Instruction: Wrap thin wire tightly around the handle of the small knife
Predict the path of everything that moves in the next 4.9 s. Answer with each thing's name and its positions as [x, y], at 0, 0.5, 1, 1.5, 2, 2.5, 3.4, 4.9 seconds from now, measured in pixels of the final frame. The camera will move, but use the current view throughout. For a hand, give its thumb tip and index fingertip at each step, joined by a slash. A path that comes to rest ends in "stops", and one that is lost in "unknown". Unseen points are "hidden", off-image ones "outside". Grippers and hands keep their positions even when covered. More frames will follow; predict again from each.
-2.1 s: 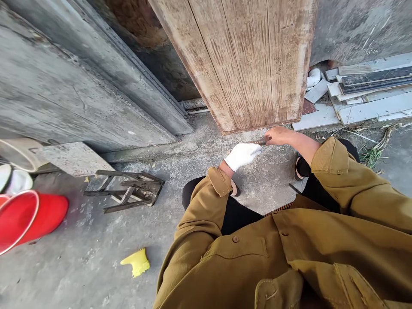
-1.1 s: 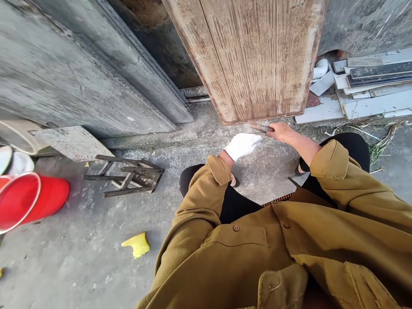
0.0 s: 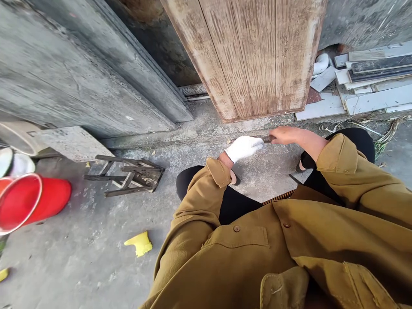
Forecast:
small knife with wooden handle: [271, 138] [281, 106] [272, 149] [284, 106] [273, 151] [274, 112] [280, 105] [275, 152]
thin metal wire: [266, 139] [277, 102] [267, 151] [280, 102] [268, 153] [270, 110] [276, 102] [271, 154]
left hand: [260, 146]/[260, 149] [258, 141]/[260, 145] [250, 135]/[253, 138] [263, 144]/[262, 150] [251, 135]/[252, 135] [261, 139]/[262, 140] [268, 143]/[267, 148] [263, 147]/[262, 150]
right hand: [271, 145]/[273, 143] [273, 112]/[277, 113] [275, 152]/[276, 152] [277, 108]/[281, 111] [277, 155]/[277, 154] [268, 118]/[272, 121] [271, 112]/[277, 115] [278, 158]/[282, 157]

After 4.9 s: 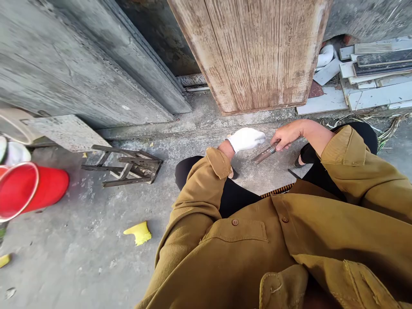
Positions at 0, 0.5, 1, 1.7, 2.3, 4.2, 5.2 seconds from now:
small knife with wooden handle: [274, 146] [276, 110] [272, 146] [274, 136] [277, 105] [274, 122] [275, 132]
thin metal wire: [270, 148] [272, 109] [269, 146] [270, 137] [273, 103] hidden [271, 133]
left hand: [262, 141]/[261, 143] [265, 141]/[266, 142] [260, 133]/[258, 134] [261, 138]/[262, 138] [267, 135]/[268, 137] unknown
right hand: [277, 152]/[281, 151] [277, 117]/[277, 118] [276, 150]/[279, 149] [278, 140]/[279, 140] [272, 111]/[276, 117] [273, 129]/[274, 131] [277, 141]/[277, 140]

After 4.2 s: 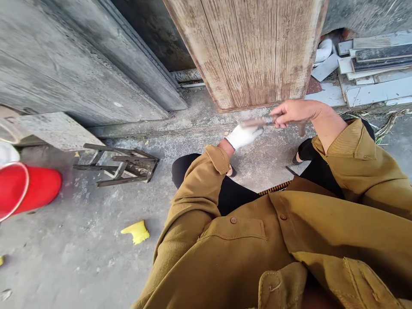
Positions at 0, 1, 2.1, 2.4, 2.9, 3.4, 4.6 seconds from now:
small knife with wooden handle: [271, 119] [272, 130] [271, 110] [275, 115] [277, 140] [273, 113] [277, 136]
thin metal wire: hidden [268, 130] [268, 109] [271, 116] [274, 142] [268, 113] [273, 138]
right hand: [271, 127]/[271, 129] [275, 138]/[275, 137] [269, 120]/[267, 121] [277, 122]/[277, 121] [282, 144]/[280, 144] [271, 123]/[273, 123] [280, 139]/[280, 137]

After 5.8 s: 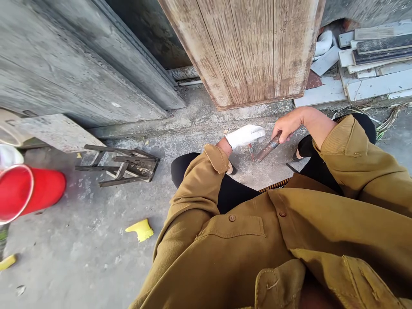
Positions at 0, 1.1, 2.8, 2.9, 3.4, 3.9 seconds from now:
small knife with wooden handle: [275, 142] [275, 137] [275, 141] [273, 141] [270, 94] [271, 140]
thin metal wire: [272, 143] [274, 137] [273, 143] [271, 142] [266, 93] [269, 141]
left hand: [268, 133]/[260, 140] [262, 117]/[257, 130] [266, 127]/[261, 136] stops
right hand: [281, 147]/[280, 145] [280, 139]/[279, 139] [281, 146]/[283, 143] [279, 148]/[283, 145] [262, 102]/[270, 104] [278, 142]/[275, 140]

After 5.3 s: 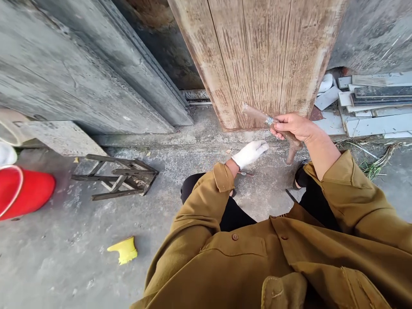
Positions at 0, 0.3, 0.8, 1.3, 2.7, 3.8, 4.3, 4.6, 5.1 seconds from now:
small knife with wooden handle: [273, 123] [279, 121] [276, 174] [284, 122] [283, 126] [280, 132] [275, 160] [276, 138] [275, 141]
thin metal wire: [270, 121] [275, 120] [275, 176] [281, 118] [279, 125] [277, 132] [273, 161] [275, 136] [272, 141]
left hand: [268, 144]/[265, 153] [273, 152]/[268, 156] [266, 162]/[264, 163] [274, 157]/[270, 159] [272, 156]/[269, 156] [273, 157]/[268, 156] [263, 154]/[261, 154] [269, 152]/[266, 152] [276, 163]/[270, 164]
right hand: [269, 130]/[275, 131] [278, 128]/[279, 130] [286, 175]/[283, 176] [278, 128]/[282, 130] [282, 134]/[282, 131] [280, 139]/[279, 136] [282, 165]/[277, 166] [275, 143]/[276, 145] [277, 147]/[279, 147]

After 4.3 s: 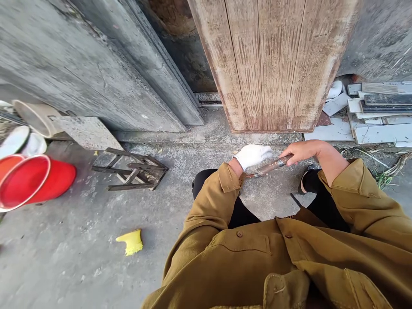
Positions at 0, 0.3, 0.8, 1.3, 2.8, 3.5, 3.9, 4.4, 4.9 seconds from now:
small knife with wooden handle: [281, 161] [283, 139] [282, 142] [294, 130] [291, 126] [286, 161] [293, 124] [286, 164] [297, 120]
thin metal wire: [279, 162] [282, 138] [279, 143] [293, 129] [288, 124] [284, 162] [290, 122] [284, 165] [294, 116]
left hand: [270, 154]/[267, 155] [275, 153]/[272, 154] [282, 165]/[276, 165] [277, 154]/[274, 156] [283, 159]/[279, 160] [271, 150]/[269, 150] [283, 159]/[280, 158] [276, 155]/[273, 155] [278, 152]/[276, 154]
right hand: [287, 166]/[283, 167] [282, 144]/[283, 146] [284, 149]/[286, 148] [291, 138]/[291, 136] [288, 131]/[290, 134] [289, 163]/[285, 163] [288, 126]/[288, 130] [291, 166]/[291, 168] [291, 122]/[289, 126]

